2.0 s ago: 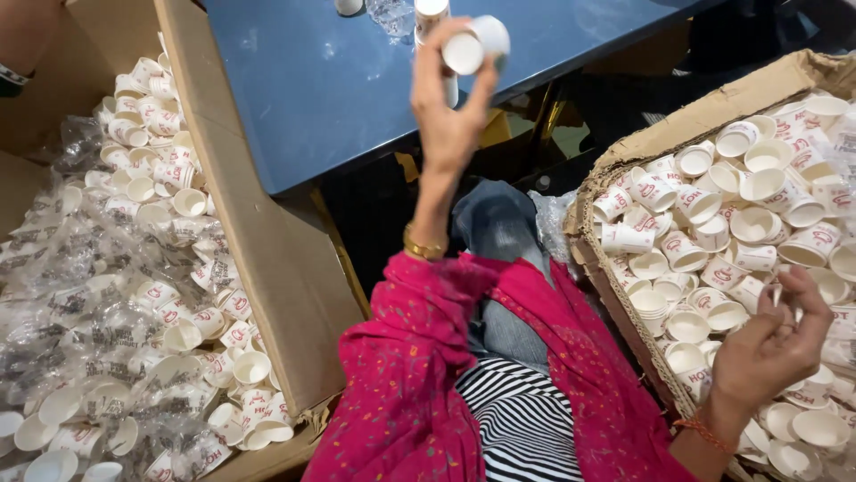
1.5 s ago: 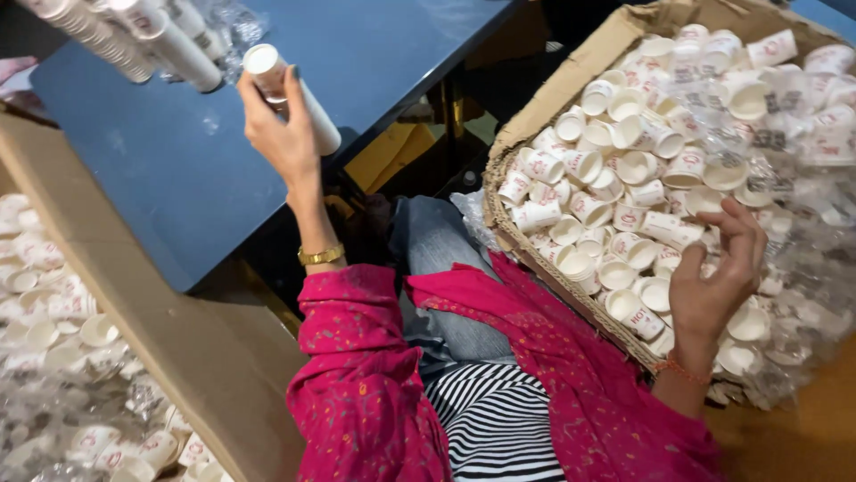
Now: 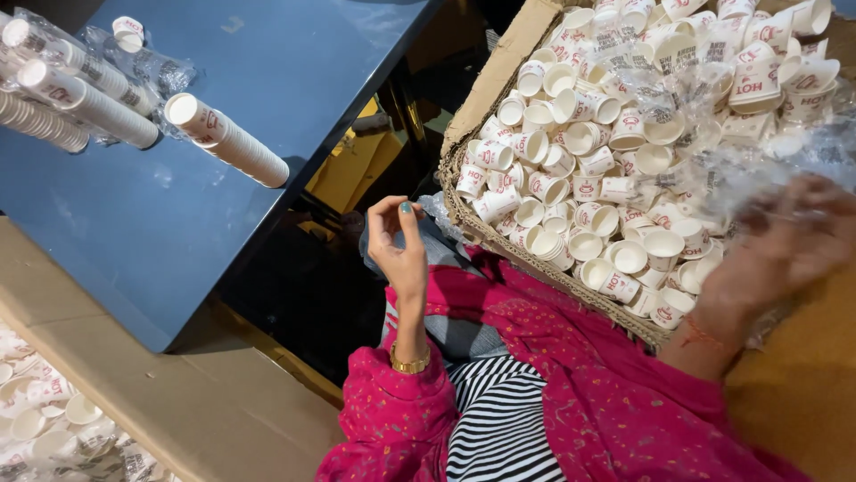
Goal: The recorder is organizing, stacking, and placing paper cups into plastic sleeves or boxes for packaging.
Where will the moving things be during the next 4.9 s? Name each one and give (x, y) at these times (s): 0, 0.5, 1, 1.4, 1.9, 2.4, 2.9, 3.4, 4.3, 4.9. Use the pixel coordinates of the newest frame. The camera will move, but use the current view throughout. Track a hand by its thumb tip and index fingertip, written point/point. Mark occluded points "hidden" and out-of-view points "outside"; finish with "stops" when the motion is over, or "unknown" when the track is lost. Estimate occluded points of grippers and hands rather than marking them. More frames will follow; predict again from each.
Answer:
clear printed plastic sleeve: (756, 181) (792, 194) (654, 242) (647, 222) (512, 154) (499, 210) (469, 224) (452, 243) (260, 151) (270, 139)
left hand: (406, 206)/(405, 201) (526, 232)/(520, 208) (519, 237)/(524, 199) (539, 243)/(538, 211) (435, 201)/(442, 194) (435, 205)/(447, 197) (418, 219)/(429, 219) (405, 216)/(428, 211) (209, 160)/(215, 146) (255, 159)/(263, 164)
right hand: (792, 184)/(794, 190) (853, 228)/(831, 252) (791, 214)/(782, 216) (772, 205)/(768, 221) (752, 215)/(753, 178) (537, 229)/(517, 205) (535, 179)/(529, 126) (429, 210)/(416, 213) (278, 103)/(274, 82) (297, 138)/(283, 134)

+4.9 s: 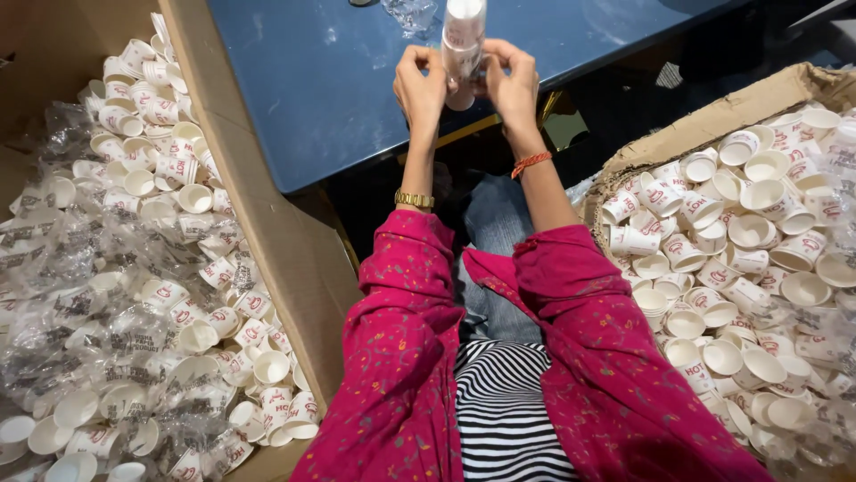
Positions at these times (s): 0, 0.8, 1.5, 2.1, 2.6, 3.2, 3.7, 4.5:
tall stack of paper cups: (461, 56) (462, 37) (460, 11) outside stops
clear printed plastic sleeve: (461, 40) (462, 34) (460, 15) outside stops
left hand: (433, 51)/(434, 60) (429, 63)/(415, 60) (424, 58)/(426, 47) (450, 66)/(431, 57) (460, 81)/(453, 68) (656, 228)/(667, 206) (647, 266)/(677, 239) (685, 244)/(681, 213)
right hand: (488, 55)/(476, 42) (472, 74)/(490, 23) (448, 66)/(476, 22) (469, 14)/outside (572, 227)/(575, 207) (686, 303)/(703, 287) (751, 304)/(753, 279) (732, 279)/(749, 259)

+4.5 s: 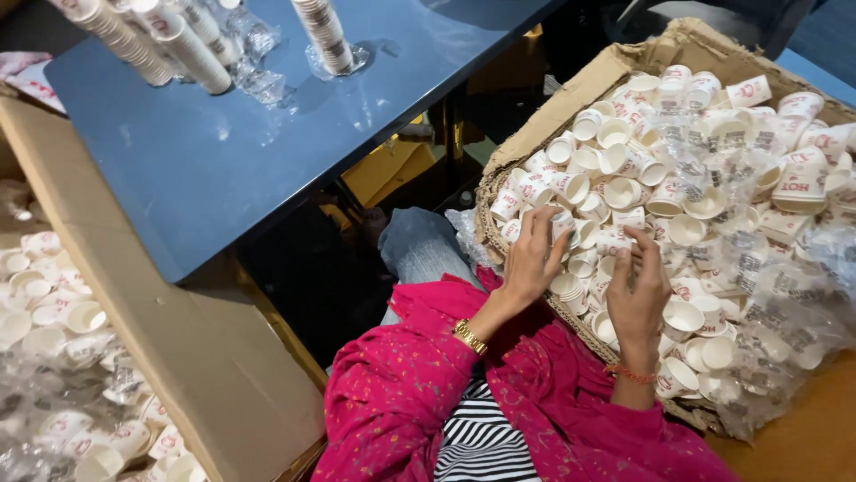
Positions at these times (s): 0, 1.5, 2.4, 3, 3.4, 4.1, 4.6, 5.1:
short stack of nested paper cups: (556, 225) (553, 227) (561, 235) (558, 233) (560, 235) (560, 233) (558, 243) (555, 235)
white paper cup with red print: hidden hidden hidden (594, 256) (615, 245) hidden hidden hidden
white paper cup with red print: hidden hidden hidden hidden hidden (631, 245) (579, 254) hidden
left hand: (568, 234)/(556, 209) (574, 239)/(545, 204) (584, 248)/(560, 217) (579, 244)/(557, 214) (588, 250)/(561, 217) (586, 246)/(562, 217) (592, 256)/(565, 223) (577, 238)/(559, 216)
right hand: (617, 252)/(623, 230) (588, 256)/(603, 237) (589, 263)/(594, 249) (581, 263)/(592, 260) (598, 254)/(621, 266) (617, 246)/(640, 248) (580, 276)/(585, 254) (584, 268)/(591, 253)

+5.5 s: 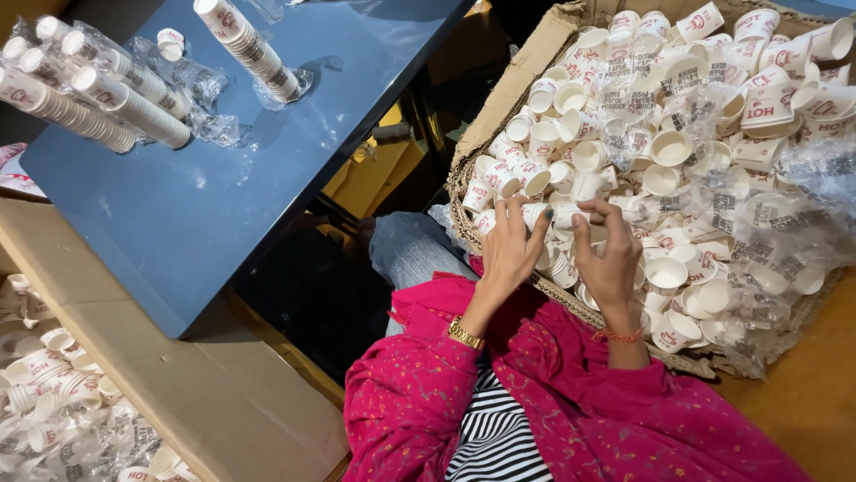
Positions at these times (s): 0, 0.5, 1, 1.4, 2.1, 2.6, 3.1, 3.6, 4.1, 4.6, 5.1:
short stack of nested paper cups: (524, 216) (526, 218) (533, 222) (529, 217) (535, 224) (533, 218) (530, 228) (519, 224) (529, 239) (530, 227) (530, 228)
white paper cup with red print: hidden hidden hidden hidden hidden hidden (577, 220) (579, 222) (543, 239) hidden hidden
left hand: (548, 216)/(525, 200) (552, 219)/(522, 201) (557, 226)/(536, 201) (552, 221)/(532, 201) (562, 233)/(542, 208) (552, 222)/(534, 197) (551, 235)/(525, 207) (543, 232)/(520, 206) (554, 249)/(524, 216) (553, 238)/(527, 205) (552, 237)/(525, 207)
right hand: (578, 218)/(585, 205) (578, 226)/(585, 193) (565, 248)/(569, 220) (579, 225)/(591, 218) (567, 235)/(575, 217) (558, 258)/(567, 245) (564, 242)/(571, 237) (602, 223)/(605, 219) (559, 244)/(561, 233) (560, 248)/(562, 226) (570, 231)/(575, 213)

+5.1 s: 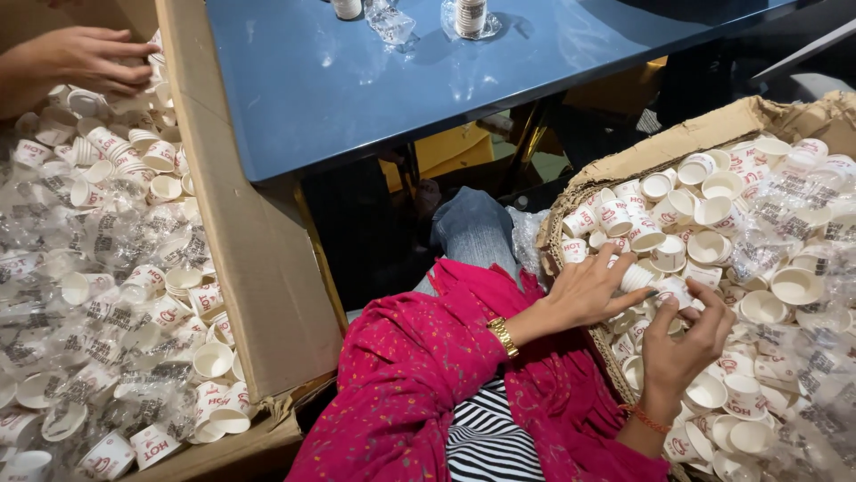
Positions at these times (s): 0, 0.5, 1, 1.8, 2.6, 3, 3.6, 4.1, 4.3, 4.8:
white paper cup with red print: hidden hidden hidden (708, 296) (700, 306) (693, 305) (667, 290) (664, 282) (645, 279) hidden
left hand: (647, 294)/(634, 254) (649, 296)/(633, 256) (647, 300)/(627, 264) (647, 290)/(628, 259) (648, 289)/(625, 255) (649, 288)/(627, 254) (641, 281)/(621, 250) (640, 279)/(617, 246) (643, 283)/(617, 249) (647, 295)/(616, 254)
right hand: (675, 300)/(694, 287) (659, 302)/(672, 274) (677, 312)/(686, 286) (681, 298)/(696, 304) (668, 296)/(685, 314) (697, 297)/(699, 308) (676, 295)/(680, 285) (666, 289)/(669, 284) (658, 287)/(650, 282) (647, 302)/(663, 299)

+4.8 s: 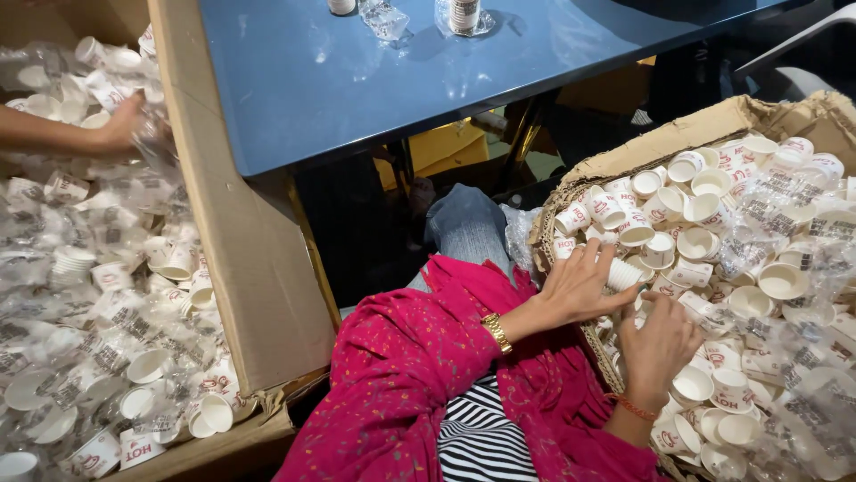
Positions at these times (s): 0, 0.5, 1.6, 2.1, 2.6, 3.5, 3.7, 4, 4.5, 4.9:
short stack of nested paper cups: (615, 273) (614, 279) (616, 275) (615, 292) (613, 282) (614, 276) (610, 285) (615, 287) (616, 282) (626, 288)
white paper cup with red print: hidden (644, 316) (666, 296) (637, 300) hidden hidden hidden hidden hidden hidden
left hand: (638, 293)/(607, 253) (635, 298)/(608, 256) (638, 295)/(615, 256) (637, 319)/(618, 263) (630, 298)/(615, 260) (627, 287)/(618, 256) (629, 292)/(616, 264) (634, 311)/(616, 265) (633, 300)/(626, 262) (640, 304)/(633, 272)
right hand: (638, 300)/(653, 297) (648, 311)/(662, 307) (681, 305)/(695, 301) (643, 313)/(659, 295) (627, 309)/(633, 305) (655, 285)/(654, 285) (638, 294)/(639, 274) (669, 292)/(660, 279) (648, 314)/(654, 295) (691, 307)/(676, 285)

